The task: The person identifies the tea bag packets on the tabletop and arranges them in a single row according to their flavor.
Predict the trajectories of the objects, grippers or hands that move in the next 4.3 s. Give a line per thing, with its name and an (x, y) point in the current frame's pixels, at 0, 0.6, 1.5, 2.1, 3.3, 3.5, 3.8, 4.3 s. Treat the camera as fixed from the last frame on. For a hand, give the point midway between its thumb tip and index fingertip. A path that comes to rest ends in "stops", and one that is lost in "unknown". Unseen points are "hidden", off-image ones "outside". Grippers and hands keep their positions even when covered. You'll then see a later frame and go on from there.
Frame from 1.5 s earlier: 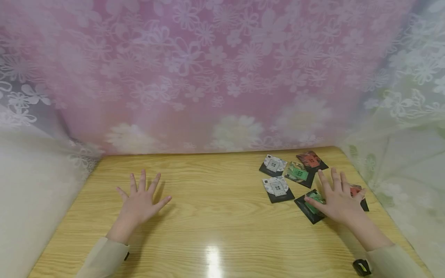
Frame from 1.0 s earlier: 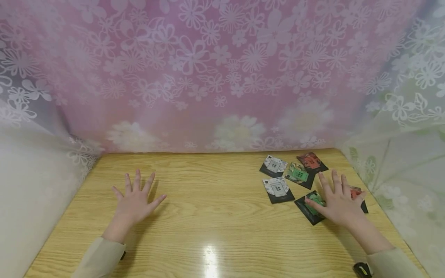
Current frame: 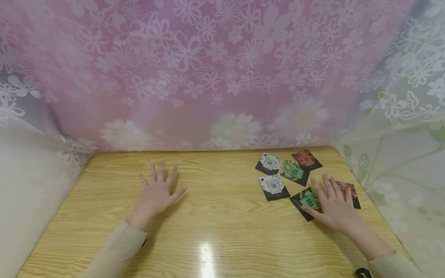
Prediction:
white and black tea packet: (274, 188) (274, 188) (274, 188) (275, 187) hidden hidden (241, 184) (227, 182)
left hand: (186, 177) (214, 175) (264, 185) (289, 196) unknown
right hand: (309, 191) (301, 204) (299, 209) (298, 209) (299, 208) stops

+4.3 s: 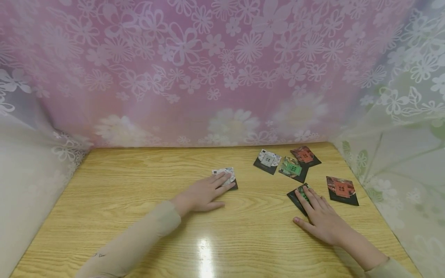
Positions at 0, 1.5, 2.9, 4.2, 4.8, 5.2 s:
white and black tea packet: (225, 179) (184, 178) (168, 175) (142, 174) stops
left hand: (235, 193) (196, 190) (184, 184) (158, 184) (155, 184) (160, 183)

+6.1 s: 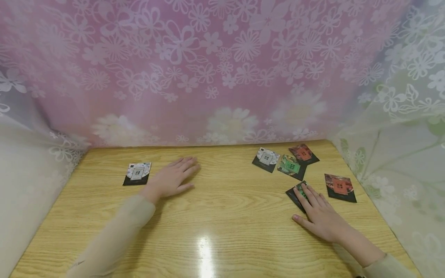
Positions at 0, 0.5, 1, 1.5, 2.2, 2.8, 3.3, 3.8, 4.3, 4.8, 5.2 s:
white and black tea packet: (266, 160) (266, 160) (266, 160) (266, 160) (266, 159) (259, 160) (252, 161) (238, 162) (220, 163) (200, 167) (184, 170)
left hand: (203, 175) (225, 169) (251, 169) (268, 170) (277, 172) unknown

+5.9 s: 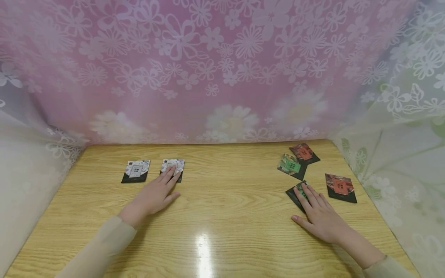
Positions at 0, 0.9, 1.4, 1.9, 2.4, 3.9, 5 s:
green and black tea packet: (302, 196) (302, 196) (288, 191) (269, 188) (250, 180) (207, 170) (203, 170)

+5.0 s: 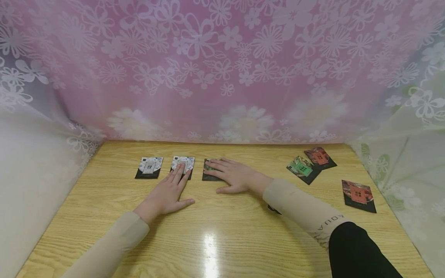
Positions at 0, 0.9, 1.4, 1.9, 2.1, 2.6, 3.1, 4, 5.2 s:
green and black tea packet: (304, 170) (304, 170) (304, 170) (304, 170) (304, 170) (302, 170) (292, 169) (276, 169) (252, 168)
right hand: (214, 180) (243, 168) (273, 170) (298, 175) (303, 177) (301, 179) (293, 180) (270, 179) (252, 170)

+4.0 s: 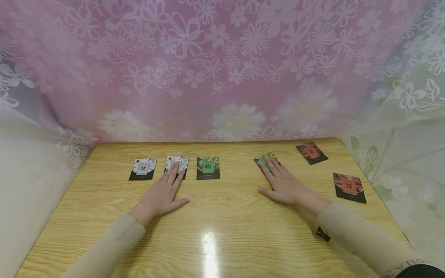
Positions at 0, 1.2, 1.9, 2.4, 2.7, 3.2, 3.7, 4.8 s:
green and black tea packet: (268, 165) (244, 166) stops
right hand: (264, 175) (246, 167) (245, 176) (241, 177) (239, 176) (237, 175) (235, 176) (233, 176)

